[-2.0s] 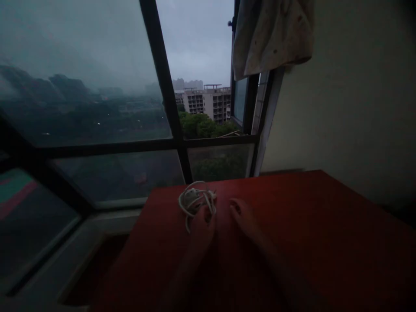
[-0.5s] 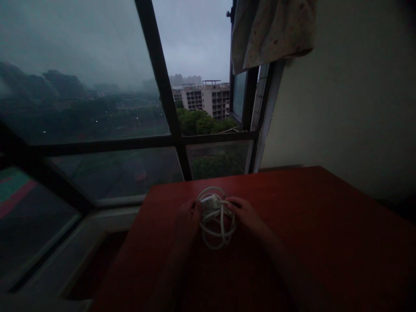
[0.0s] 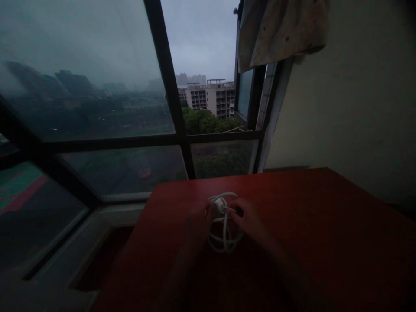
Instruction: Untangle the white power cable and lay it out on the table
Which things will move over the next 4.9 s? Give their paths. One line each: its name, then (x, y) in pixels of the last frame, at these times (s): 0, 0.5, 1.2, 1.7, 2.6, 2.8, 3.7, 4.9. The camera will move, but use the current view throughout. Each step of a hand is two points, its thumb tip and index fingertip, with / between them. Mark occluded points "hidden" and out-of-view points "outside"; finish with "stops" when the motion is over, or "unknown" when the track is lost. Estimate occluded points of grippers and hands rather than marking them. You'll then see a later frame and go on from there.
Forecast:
white power strip with cable: (223, 221) (222, 221) (221, 219) (220, 216) (222, 216) (224, 212) (220, 214) (222, 209)
left hand: (213, 205)/(216, 207) (208, 204)/(211, 201) (206, 202)/(206, 199) (204, 202)/(205, 200) (208, 204)/(210, 206) (204, 200)/(205, 206) (198, 201)/(199, 204) (208, 209)/(208, 198)
right hand: (227, 210)/(229, 212) (231, 217)/(222, 210) (226, 213)/(223, 210) (226, 209)/(224, 208) (237, 200)/(233, 200) (245, 193)/(240, 192) (251, 193)/(255, 182) (251, 201)/(260, 188)

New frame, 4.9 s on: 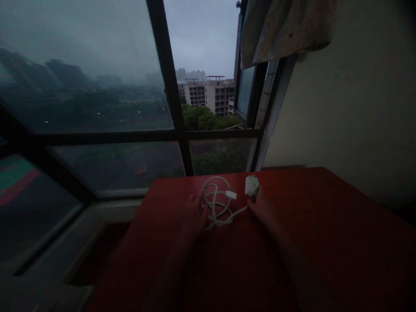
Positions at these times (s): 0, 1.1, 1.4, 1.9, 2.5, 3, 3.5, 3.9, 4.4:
white power strip with cable: (219, 206) (216, 211) (218, 210) (218, 214) (218, 215) (215, 214) (218, 216) (219, 213) (215, 210)
left hand: (205, 206)/(206, 195) (213, 207)/(217, 207) (214, 206)/(216, 208) (213, 209)/(212, 217) (209, 211)/(211, 213) (206, 202)/(208, 196) (206, 207)/(207, 194) (202, 202)/(203, 199) (195, 194)/(192, 192)
right hand: (248, 199)/(257, 186) (217, 219)/(215, 216) (223, 213)/(219, 209) (237, 198)/(233, 199) (240, 195)/(235, 197) (226, 204)/(223, 204) (237, 194)/(231, 193) (247, 189)/(242, 194) (236, 246)/(237, 256)

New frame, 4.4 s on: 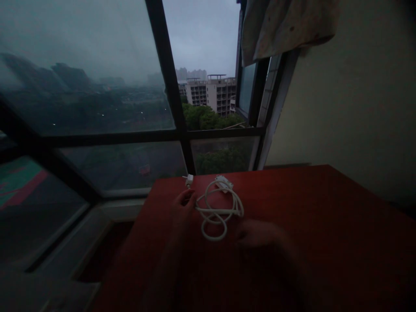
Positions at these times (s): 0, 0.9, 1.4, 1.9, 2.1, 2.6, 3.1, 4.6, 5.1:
white power strip with cable: (217, 209) (229, 194) (224, 196) (218, 195) (220, 204) (220, 205) (221, 208) (225, 198) (223, 196)
left hand: (197, 194)/(195, 191) (227, 213)/(224, 201) (205, 201)/(209, 192) (202, 198)/(204, 193) (202, 201)/(203, 196) (211, 208)/(211, 203) (221, 217)/(223, 206) (235, 221)/(235, 215) (226, 214)/(228, 209)
right hand: (239, 245)/(240, 254) (228, 214)/(225, 204) (221, 217)/(214, 213) (239, 208)/(234, 209) (250, 216)/(247, 223) (226, 236)/(228, 242) (238, 201)/(239, 203) unknown

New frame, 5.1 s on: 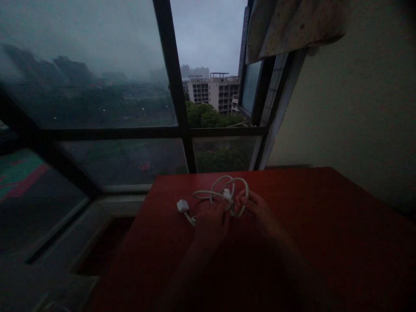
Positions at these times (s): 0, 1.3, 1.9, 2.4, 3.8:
left hand: (227, 212)/(229, 207) (220, 206)/(225, 197) (221, 208)/(227, 201) (227, 210)/(232, 205) (199, 191)/(199, 184)
right hand: (241, 198)/(240, 201) (248, 192)/(245, 193) (253, 190)/(250, 188) (251, 190)/(249, 192) (248, 194)/(246, 196)

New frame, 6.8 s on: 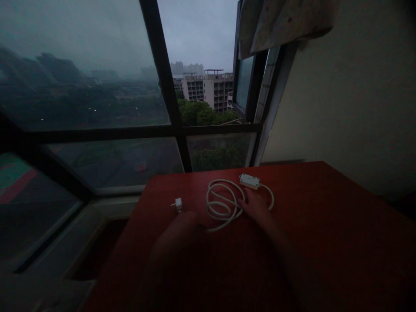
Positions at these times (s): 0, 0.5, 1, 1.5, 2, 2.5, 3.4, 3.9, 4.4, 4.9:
left hand: (204, 228)/(210, 233) (216, 231)/(220, 229) (218, 216)/(217, 216) (221, 219)/(222, 219) (213, 224)/(216, 223) (206, 221)/(207, 223) (219, 219)/(227, 215) (222, 216)/(225, 213) (192, 194)/(195, 198) (197, 197)/(200, 200)
right hand: (241, 199)/(242, 190) (241, 201)/(242, 190) (236, 204)/(236, 189) (235, 209)/(234, 196) (235, 210)/(233, 206) (240, 216)/(233, 202) (233, 215)/(226, 198) (233, 215)/(223, 210) (234, 216)/(224, 211) (233, 216)/(227, 209)

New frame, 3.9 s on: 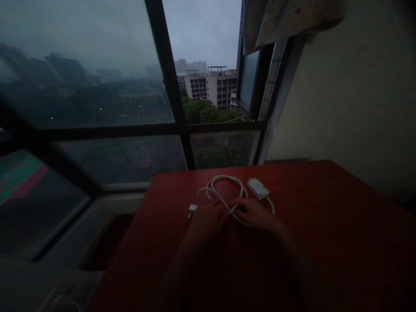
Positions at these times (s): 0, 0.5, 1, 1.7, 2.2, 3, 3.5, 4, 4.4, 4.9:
left hand: (226, 213)/(229, 210) (196, 190)/(198, 195) (201, 194)/(203, 197) (200, 190)/(203, 191) (201, 203)/(202, 201) (217, 204)/(217, 192) (220, 209)/(218, 203) (230, 223)/(233, 209) (230, 220)/(231, 210) (222, 222)/(225, 215)
right hand: (237, 212)/(226, 207) (237, 213)/(228, 208) (237, 213)/(231, 206) (232, 213)/(225, 193) (233, 209)/(226, 191) (229, 211)/(225, 187) (231, 213)/(221, 194) (232, 214)/(224, 192) (231, 213)/(226, 190) (238, 197)/(236, 178)

